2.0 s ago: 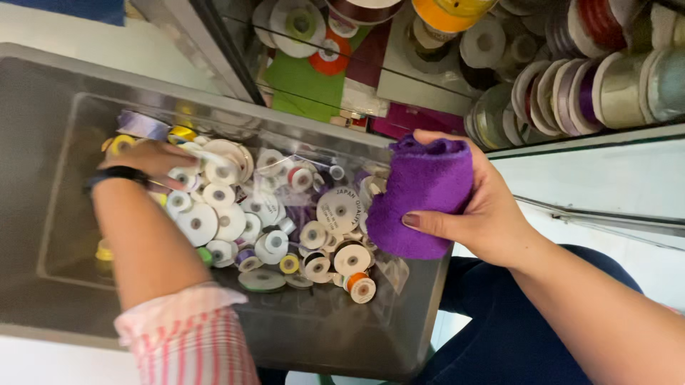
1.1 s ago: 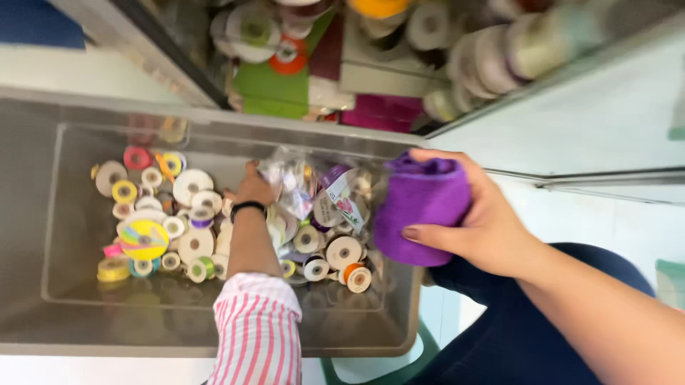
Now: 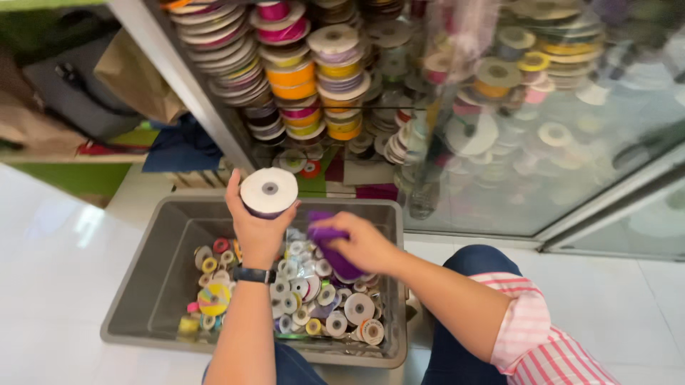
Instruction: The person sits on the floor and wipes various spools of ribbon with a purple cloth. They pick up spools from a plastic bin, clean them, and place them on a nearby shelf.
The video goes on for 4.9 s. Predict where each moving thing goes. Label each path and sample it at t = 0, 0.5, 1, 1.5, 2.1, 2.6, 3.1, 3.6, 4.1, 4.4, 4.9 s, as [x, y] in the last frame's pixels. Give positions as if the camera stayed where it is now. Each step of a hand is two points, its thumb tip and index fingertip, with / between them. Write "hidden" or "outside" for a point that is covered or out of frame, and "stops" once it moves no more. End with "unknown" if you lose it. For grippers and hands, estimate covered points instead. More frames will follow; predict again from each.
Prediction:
purple cloth: [334, 246] [351, 247] [361, 249] [370, 220] [374, 213] [360, 246] [385, 259] [379, 263] [359, 200] [315, 220] [254, 232]
white spool of lavender ribbon: [269, 192] [339, 204] [343, 207] [347, 204] [339, 199] [358, 136] [383, 108] [385, 110] [383, 118] stops
left hand: [300, 211]/[235, 178] [360, 237]/[327, 200] [364, 243]/[331, 206] [328, 219]/[308, 186] [322, 211]/[314, 190] [356, 154]/[340, 134] [380, 128]/[389, 119] [378, 131]/[392, 115] [360, 198]/[341, 164] [308, 242]/[319, 202] [250, 252]/[255, 221]
right hand: [328, 249]/[314, 231] [357, 178]/[332, 197] [351, 198]/[340, 212] [347, 212]/[349, 188] [355, 197]/[366, 190] [363, 268]/[357, 252] [396, 272]/[378, 264] [388, 276]/[372, 267] [364, 194]/[359, 175] [327, 222]/[327, 213] [403, 309]/[409, 309]

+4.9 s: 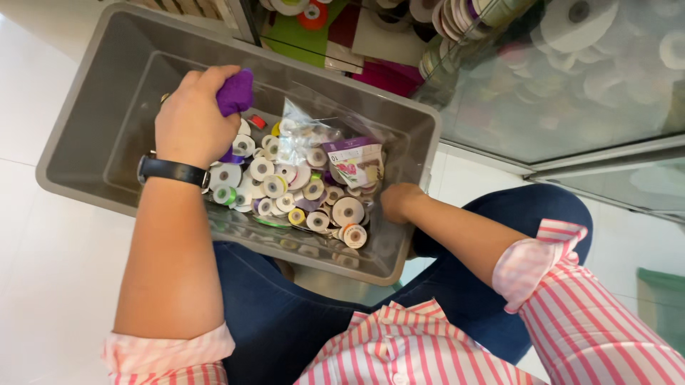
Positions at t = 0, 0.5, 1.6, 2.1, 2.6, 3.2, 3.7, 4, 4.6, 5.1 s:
purple cloth: [236, 92] [278, 147] [269, 113] [326, 134] [338, 150] [333, 147] [337, 159] [347, 159] [362, 183] [329, 162]
white spool of brown ribbon: hidden hidden [334, 142] [374, 94] [379, 88] [381, 90] [383, 103] [372, 79] [406, 52] [374, 76]
left hand: [229, 121]/[238, 75] [268, 171]/[280, 134] [293, 142]/[274, 111] [364, 134]/[356, 89] [362, 121]/[350, 85] [363, 123]/[346, 95] [376, 137]/[355, 95] [364, 110]/[355, 93] [398, 169]/[396, 164] [339, 122]/[348, 100]
right hand: [391, 216]/[394, 215] [322, 214]/[315, 205] [339, 156]/[350, 146] [387, 116]/[400, 111] [390, 122]/[405, 85] [389, 116]/[404, 90] [393, 117]/[397, 91] [394, 105]/[403, 59] [438, 66]/[433, 40] [408, 84]/[401, 60]

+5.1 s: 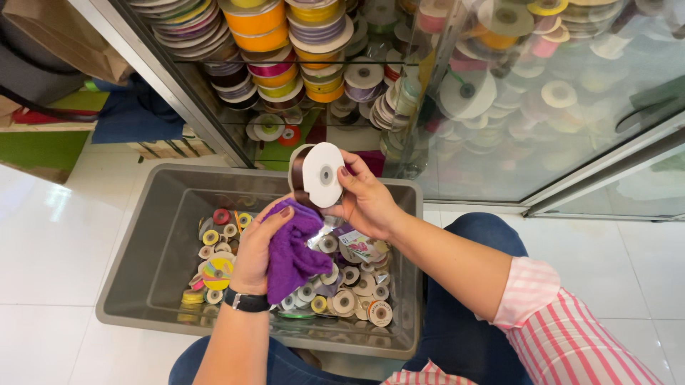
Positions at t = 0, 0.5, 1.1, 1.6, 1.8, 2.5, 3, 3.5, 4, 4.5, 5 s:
purple cloth: [292, 248] [291, 244] [279, 238] [278, 227] [273, 228] [298, 213] [257, 201] [294, 221] [299, 210] [255, 200] [252, 207]
white spool of brown ribbon: [317, 175] [314, 185] [312, 181] [308, 181] [311, 184] [291, 194] [293, 206] [303, 188] [301, 206] [305, 183] [354, 70]
left hand: [291, 216]/[299, 198] [301, 219]/[283, 191] [292, 216]/[285, 210] [290, 214]/[291, 206] [288, 214]/[286, 209] [304, 231]/[296, 215] [261, 214]/[260, 201] [321, 227]/[302, 200] [304, 220]/[297, 204] [266, 202]/[254, 194] [260, 202]/[252, 200]
right hand: [343, 175]/[335, 159] [333, 183]/[326, 168] [335, 195]/[328, 187] [333, 195]/[325, 192] [331, 199]/[322, 200] [311, 216]/[317, 178] [317, 212]/[319, 184] [335, 184]/[314, 170] [307, 237]/[300, 191] [322, 194]/[315, 180] [360, 79]/[373, 82]

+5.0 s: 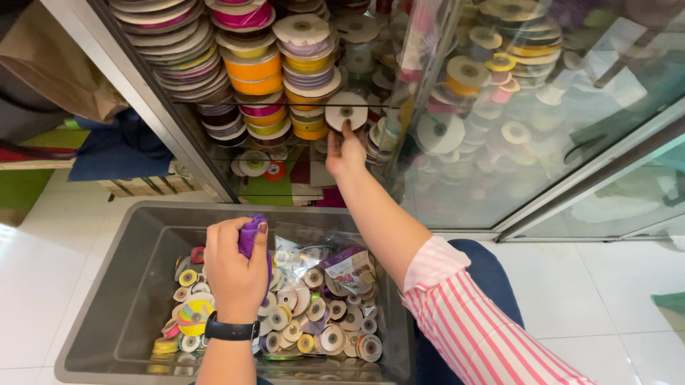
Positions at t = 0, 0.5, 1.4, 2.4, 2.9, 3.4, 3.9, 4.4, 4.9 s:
purple cloth: [253, 238] [255, 241] [247, 247] [259, 242] [244, 244] [279, 228] [257, 259] [285, 237] [286, 231]
small white spool of magenta ribbon: hidden hidden hidden hidden hidden [293, 221] [285, 219] [294, 201] [284, 221]
left hand: [262, 233]/[253, 232] [266, 237]/[256, 233] [259, 231]/[244, 231] [273, 240]/[262, 228] [253, 249]/[242, 239] [282, 241]/[280, 222] [250, 228]/[241, 210] [293, 248]/[284, 212] [288, 236]/[285, 229]
right hand: [350, 120]/[359, 122] [354, 115]/[346, 118] [296, 279]/[293, 268] [289, 310]/[295, 309] [283, 290]/[290, 289] [305, 238]/[307, 235] [307, 229]/[309, 227] [314, 210]/[303, 188] [296, 241]/[286, 210]

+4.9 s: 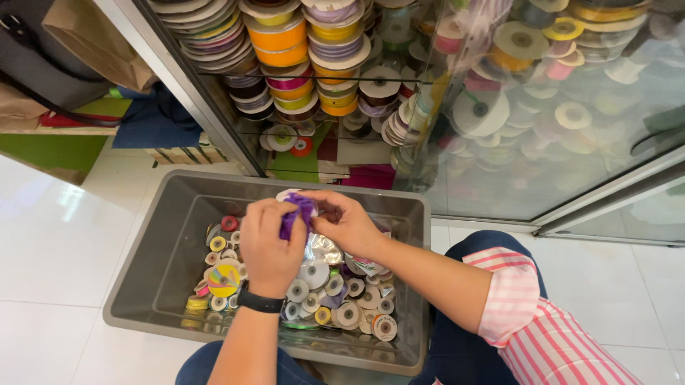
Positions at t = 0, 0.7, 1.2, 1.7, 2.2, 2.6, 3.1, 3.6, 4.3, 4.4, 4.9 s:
purple cloth: [296, 216] [269, 231] [262, 226] [260, 230] [314, 244] [320, 234] [338, 220] [324, 225] [345, 302] [347, 306] [354, 294]
small white spool of magenta ribbon: [296, 205] [339, 130] outside outside stops
left hand: [298, 221]/[295, 214] [256, 206]/[252, 203] [248, 203]/[245, 201] [246, 205]/[244, 202] [320, 236]/[304, 217] [336, 230]/[318, 217] [364, 268]/[327, 211] [339, 250]/[316, 217] [351, 308]/[358, 295] [352, 316]/[365, 282] [362, 303]/[357, 298]
right hand: [307, 226]/[299, 193] [353, 154]/[362, 133] outside outside [332, 282]/[329, 252] [328, 256]/[324, 240] [338, 229]/[343, 218] [337, 229]/[335, 214] [357, 340]/[321, 277] [358, 339]/[326, 276] [366, 324]/[334, 286]

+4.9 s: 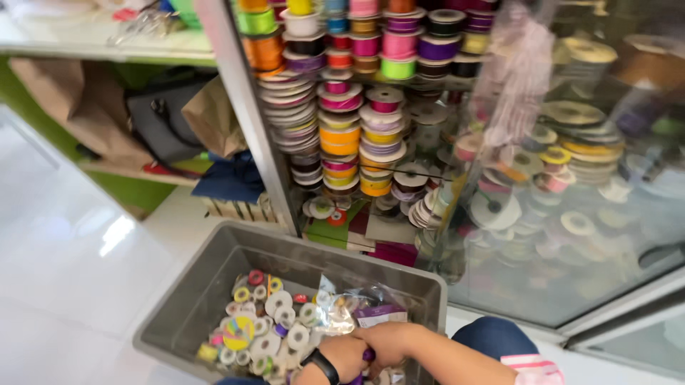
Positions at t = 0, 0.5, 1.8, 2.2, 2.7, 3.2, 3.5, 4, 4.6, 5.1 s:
purple cloth: [366, 357] [360, 347] [358, 274] [371, 272] [371, 273] [367, 271] [361, 275] [364, 280] [356, 275] [361, 282]
left hand: [373, 371]/[369, 366] [371, 342]/[386, 331] [335, 294]/[352, 261] [341, 305]/[372, 298] [370, 305]/[363, 302] [365, 305]/[357, 292] [363, 308]/[363, 266] [374, 319]/[367, 266] [349, 299]/[349, 263] [340, 300]/[355, 265]
right hand: outside/[349, 345] [376, 363]/[352, 317] [386, 263]/[354, 271] [371, 277]/[373, 268] [369, 283]/[372, 271] [373, 301]/[369, 271] [367, 292]/[371, 253] [376, 281]/[368, 254] [365, 283]/[359, 265] [368, 297]/[367, 258]

